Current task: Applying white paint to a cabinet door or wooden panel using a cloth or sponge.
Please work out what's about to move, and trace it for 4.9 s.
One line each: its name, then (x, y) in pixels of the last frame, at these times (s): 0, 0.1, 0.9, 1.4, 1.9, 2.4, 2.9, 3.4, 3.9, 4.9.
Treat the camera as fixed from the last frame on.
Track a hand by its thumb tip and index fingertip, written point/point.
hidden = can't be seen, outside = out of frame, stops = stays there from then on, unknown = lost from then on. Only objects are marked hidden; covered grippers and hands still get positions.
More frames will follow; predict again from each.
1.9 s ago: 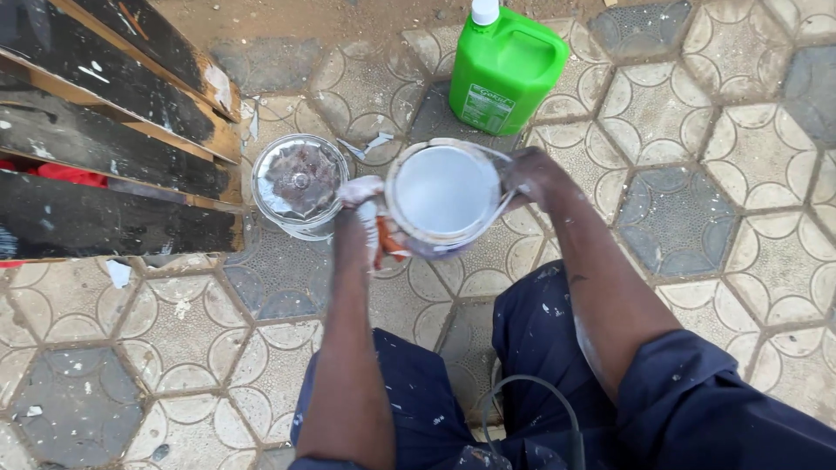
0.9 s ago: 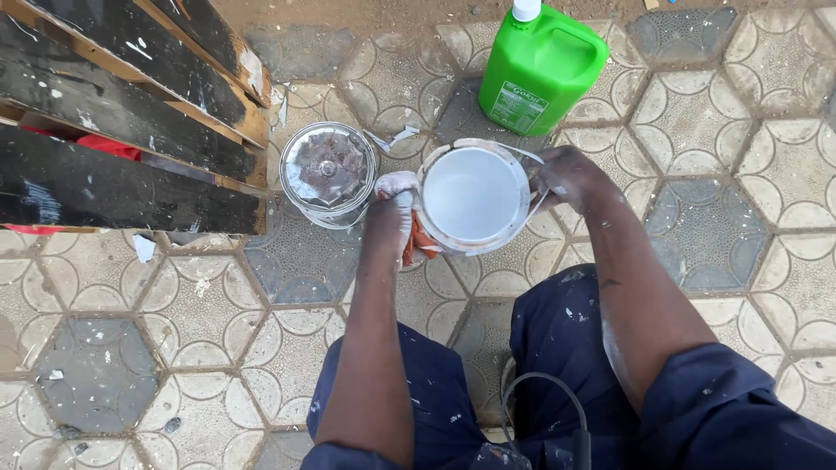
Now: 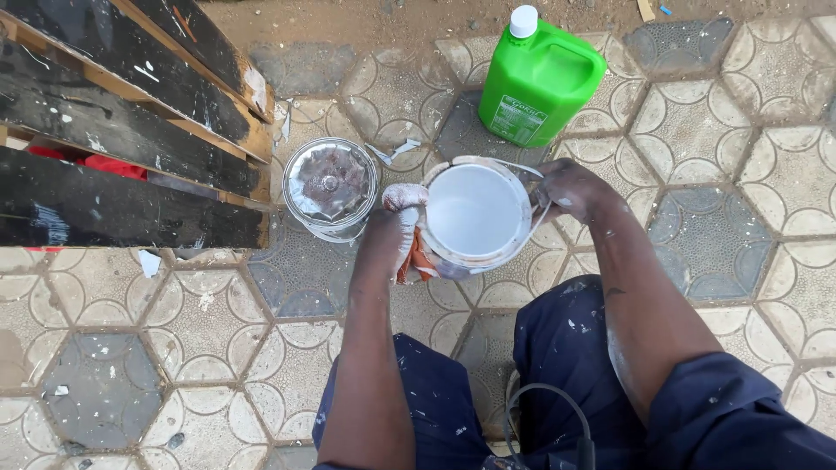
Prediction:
open purple paint bucket: (474, 215) (457, 214) (475, 213) (475, 227) (451, 236) (472, 222) (458, 243) (447, 225) (467, 219) (460, 118)
paint-soaked orange cloth pad: (410, 222) (389, 216) (405, 221) (402, 232) (378, 237) (393, 236) (386, 247) (365, 236) (384, 231) (343, 192)
left hand: (433, 214)/(425, 226) (424, 207)/(413, 219) (421, 222)/(422, 238) (418, 236)/(416, 242) (403, 230)/(402, 249) (401, 235)/(410, 232) (403, 234)/(402, 245) (382, 228)/(388, 236) (398, 217)/(404, 222) (362, 186)/(355, 181)
right hand: (539, 199)/(522, 175) (524, 197)/(507, 177) (544, 195)/(524, 170) (533, 197)/(514, 179) (517, 201)/(500, 185) (535, 183)/(511, 167) (516, 215)/(496, 202) (515, 186)/(495, 172) (534, 173)/(516, 158) (543, 114)/(535, 112)

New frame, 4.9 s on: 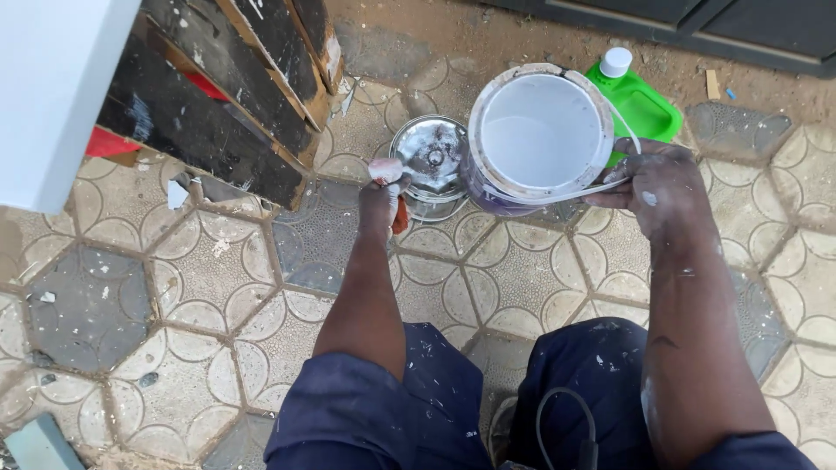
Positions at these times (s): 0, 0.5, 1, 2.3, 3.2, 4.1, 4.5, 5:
open purple paint bucket: (538, 138) (450, 121) stops
paint-soaked orange cloth pad: (389, 183) (355, 173) (344, 188) (448, 117) (432, 122) (450, 55) (441, 100) (230, 50)
left hand: (409, 182)/(402, 176) (375, 168)/(371, 180) (345, 187)/(342, 201) (403, 132)/(398, 126) (406, 145)/(397, 142) (404, 143)/(397, 138) (398, 152)/(394, 149) outside
right hand: (623, 155)/(614, 151) (520, 125)/(512, 109) (545, 164)/(534, 163) (446, 119)/(446, 117) (425, 109)/(430, 109) (437, 47)/(445, 44) (435, 79)/(435, 88) (241, 41)/(246, 40)

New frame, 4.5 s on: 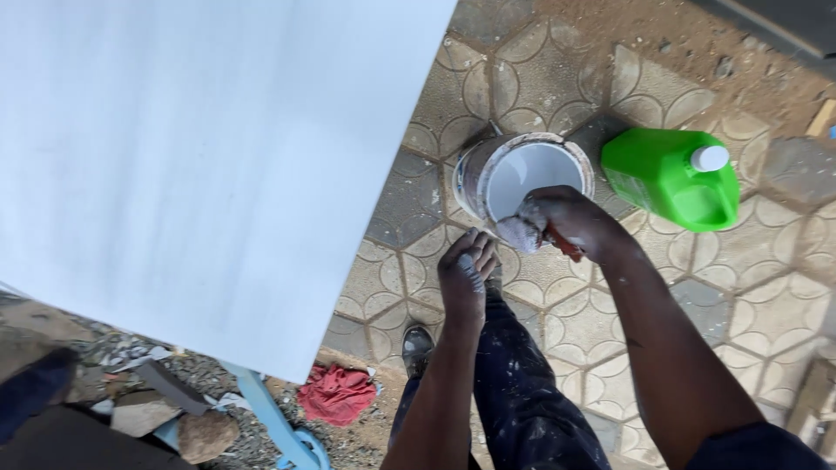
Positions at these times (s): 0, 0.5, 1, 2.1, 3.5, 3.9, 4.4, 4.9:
paint-soaked orange cloth pad: (528, 234) (415, 318) (327, 400) (351, 279) (461, 56) (350, 296) (383, 260) (306, 343)
left hand: (482, 248)/(478, 228) (227, 260)/(203, 224) (170, 208)/(103, 128) (181, 66)/outside (186, 74)/outside (174, 70)/outside (188, 58)/outside (195, 45)/outside
right hand: (528, 211)/(526, 218) (422, 315)/(423, 307) (335, 407)/(339, 386) (366, 292)/(362, 284) (458, 15)/(437, 2) (345, 269)/(329, 264) (389, 258)/(395, 242) (319, 369)/(291, 353)

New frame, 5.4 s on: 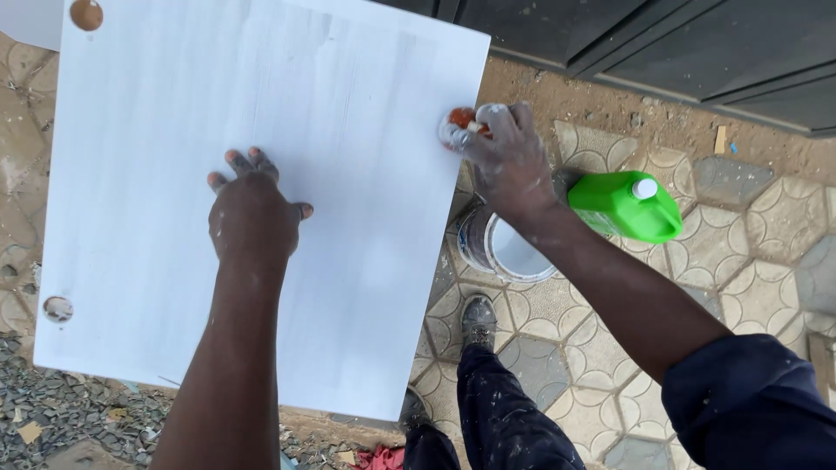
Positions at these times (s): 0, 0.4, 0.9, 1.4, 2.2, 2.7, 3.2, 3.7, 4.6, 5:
paint-soaked orange cloth pad: (460, 128) outside (497, 86) (474, 112) (420, 423) (443, 305) (452, 288) (450, 387) (512, 233) (521, 250)
left hand: (303, 209)/(261, 162) (302, 215)/(255, 155) (328, 176)/(275, 152) (358, 187)/(272, 145) (345, 180)/(249, 153) (341, 176)/(244, 150) (345, 178)/(248, 155) (340, 180)/(252, 159) (504, 340)/(511, 301) (513, 314)/(493, 286)
right hand: (474, 140)/(461, 143) outside (502, 79)/(492, 79) (472, 106)/(471, 89) (427, 405)/(409, 408) (448, 299)/(449, 296) (462, 286)/(440, 283) (456, 381)/(443, 367) (517, 239)/(521, 237) (528, 239)/(521, 240)

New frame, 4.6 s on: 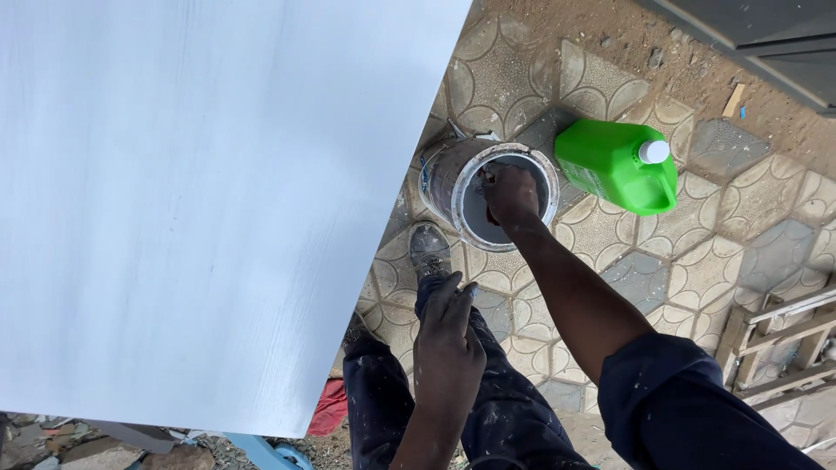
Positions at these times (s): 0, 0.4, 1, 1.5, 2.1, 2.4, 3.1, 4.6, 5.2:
paint-soaked orange cloth pad: (487, 180) (494, 205) (519, 223) (500, 269) (236, 389) outside (192, 348) (163, 369) (404, 406)
left hand: (457, 331)/(474, 284) (472, 288)/(453, 247) (482, 281)/(470, 243) (438, 458)/outside (92, 247)/outside (74, 246)/outside (68, 252)/outside (60, 239)/outside (111, 461)/(138, 415)
right hand: (491, 189)/(496, 187) (505, 192)/(496, 193) (507, 201)/(502, 210) (530, 270)/(498, 224) (251, 410)/(244, 405) outside (204, 365)/(191, 357) (152, 366)/(152, 355) (418, 400)/(410, 370)

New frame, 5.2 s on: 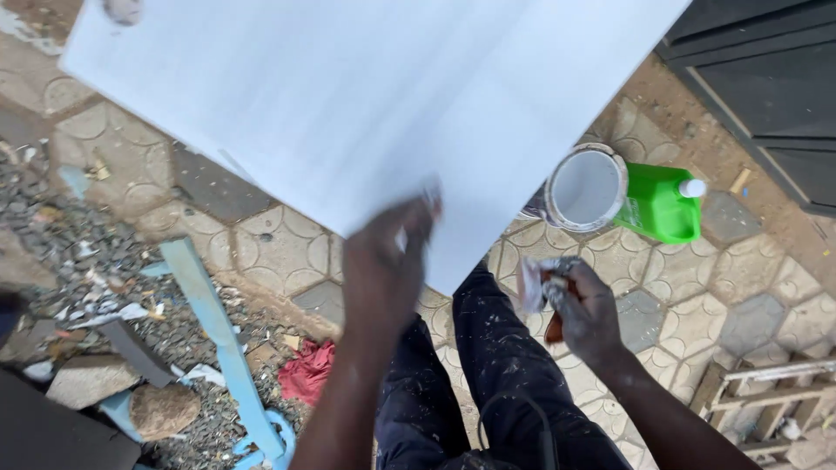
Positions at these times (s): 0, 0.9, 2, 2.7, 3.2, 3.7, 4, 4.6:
paint-soaked orange cloth pad: (538, 291) (566, 185) (661, 163) (375, 151) (436, 92) outside (376, 138) outside
left hand: (429, 219)/(433, 204) (583, 248)/(571, 238) (552, 261)/(569, 257) (353, 18)/outside (362, 15)/outside (358, 5)/outside (355, 9)/outside outside
right hand: (555, 284)/(547, 266) (568, 178)/(567, 186) (687, 155)/(655, 127) (378, 163)/(367, 161) (443, 98)/(440, 106) outside (377, 141)/(372, 149) outside

